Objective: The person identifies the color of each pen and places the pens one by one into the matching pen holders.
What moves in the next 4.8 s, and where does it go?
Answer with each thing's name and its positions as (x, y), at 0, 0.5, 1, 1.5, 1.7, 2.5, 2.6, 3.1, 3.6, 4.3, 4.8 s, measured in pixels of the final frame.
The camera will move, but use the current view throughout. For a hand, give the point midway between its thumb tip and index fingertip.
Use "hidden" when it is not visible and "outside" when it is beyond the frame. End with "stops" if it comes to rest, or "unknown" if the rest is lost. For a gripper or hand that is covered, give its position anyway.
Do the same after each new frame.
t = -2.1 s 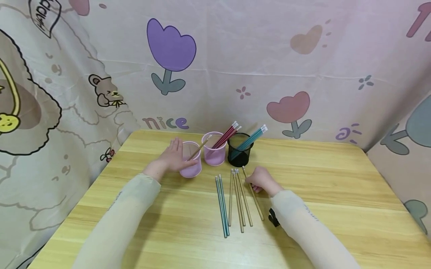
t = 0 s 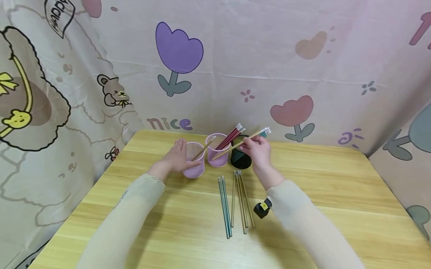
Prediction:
gold pencil: (240, 144) (219, 140) (214, 142) (203, 150) stops
gold pencil: (247, 200) (247, 200) (247, 200) (247, 200) (247, 200) (247, 200) (247, 200) (247, 200) (248, 197) (254, 194) (257, 192)
right hand: (241, 139) (222, 132) (214, 137) (207, 143) (208, 145) (245, 172) (247, 175) (247, 185) (244, 187) (245, 186) (249, 181)

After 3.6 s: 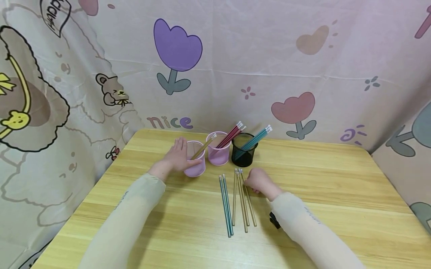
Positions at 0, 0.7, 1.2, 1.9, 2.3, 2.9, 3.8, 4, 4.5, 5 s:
gold pencil: (249, 198) (255, 194) (258, 192) (250, 179) (243, 171) (234, 141) (216, 139) (215, 140) (205, 148) (203, 147)
right hand: (245, 186) (246, 185) (250, 180) (245, 166) (243, 158) (240, 134) (220, 131) (217, 134) (215, 133) (233, 142)

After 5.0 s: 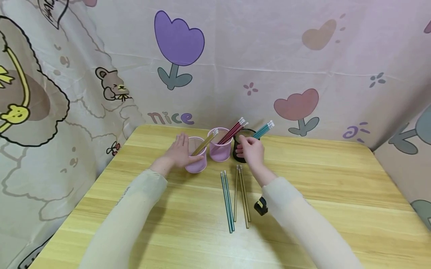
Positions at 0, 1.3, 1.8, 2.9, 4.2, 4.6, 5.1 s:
gold pencil: (244, 194) (246, 194) (251, 195) (253, 184) (227, 132) (223, 130) (214, 136)
right hand: (235, 139) (243, 179) (243, 181) (247, 169) (233, 121) (229, 120) (216, 128)

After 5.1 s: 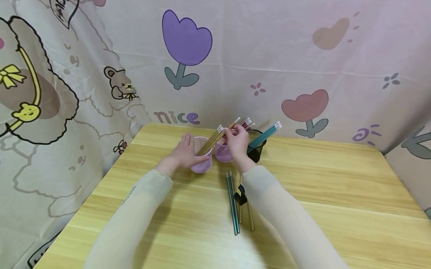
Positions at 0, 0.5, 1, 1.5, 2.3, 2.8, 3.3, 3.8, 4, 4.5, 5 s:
gold pencil: (220, 137) (213, 144) (214, 143) (214, 143) (214, 143) (214, 143) (214, 143) (214, 143) (214, 143) (214, 143) hidden
gold pencil: (249, 208) (249, 208) (249, 208) (249, 208) (255, 198) (259, 194) (259, 193) (259, 192) (259, 187) (257, 138) (237, 129)
right hand: (222, 128) (212, 141) (234, 158) (249, 178) (248, 183) (250, 178) (251, 176) (252, 174) (252, 171) (255, 133) (243, 120)

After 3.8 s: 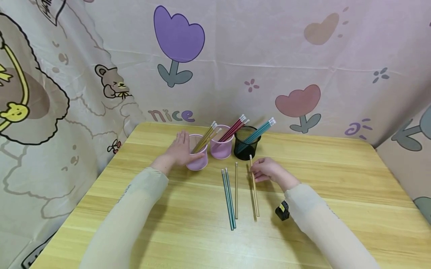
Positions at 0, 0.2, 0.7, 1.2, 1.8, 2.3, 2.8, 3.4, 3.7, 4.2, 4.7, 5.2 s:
gold pencil: (253, 188) (253, 182) (250, 134) (231, 125) (232, 124) (215, 134) (209, 143) (209, 142) hidden hidden hidden hidden
gold pencil: (236, 191) (236, 191) (236, 191) (236, 191) (236, 191) (236, 191) (236, 191) (236, 191) (236, 191) (237, 191) (244, 190) (246, 182)
right hand: (247, 171) (247, 167) (249, 130) (237, 117) (236, 117) (216, 126) (211, 137) (227, 159) (235, 169) (235, 178) (237, 178) (240, 170)

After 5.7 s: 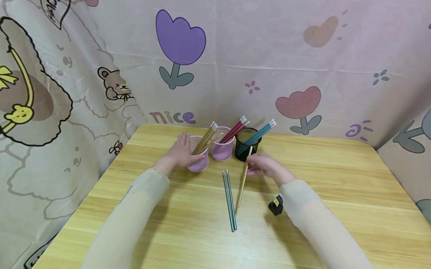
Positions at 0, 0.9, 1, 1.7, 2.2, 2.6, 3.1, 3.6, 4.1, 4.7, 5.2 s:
pink mesh pen holder: (197, 155) (197, 154) (197, 154) hidden hidden hidden (197, 154) (195, 150) (195, 145) stops
gold pencil: (244, 179) (233, 130) (232, 129) (219, 135) (214, 138) (209, 144) (210, 143) hidden hidden hidden hidden
right hand: (243, 163) (238, 124) (236, 123) (222, 127) (214, 135) (212, 142) (243, 146) (275, 155) (281, 156) stops

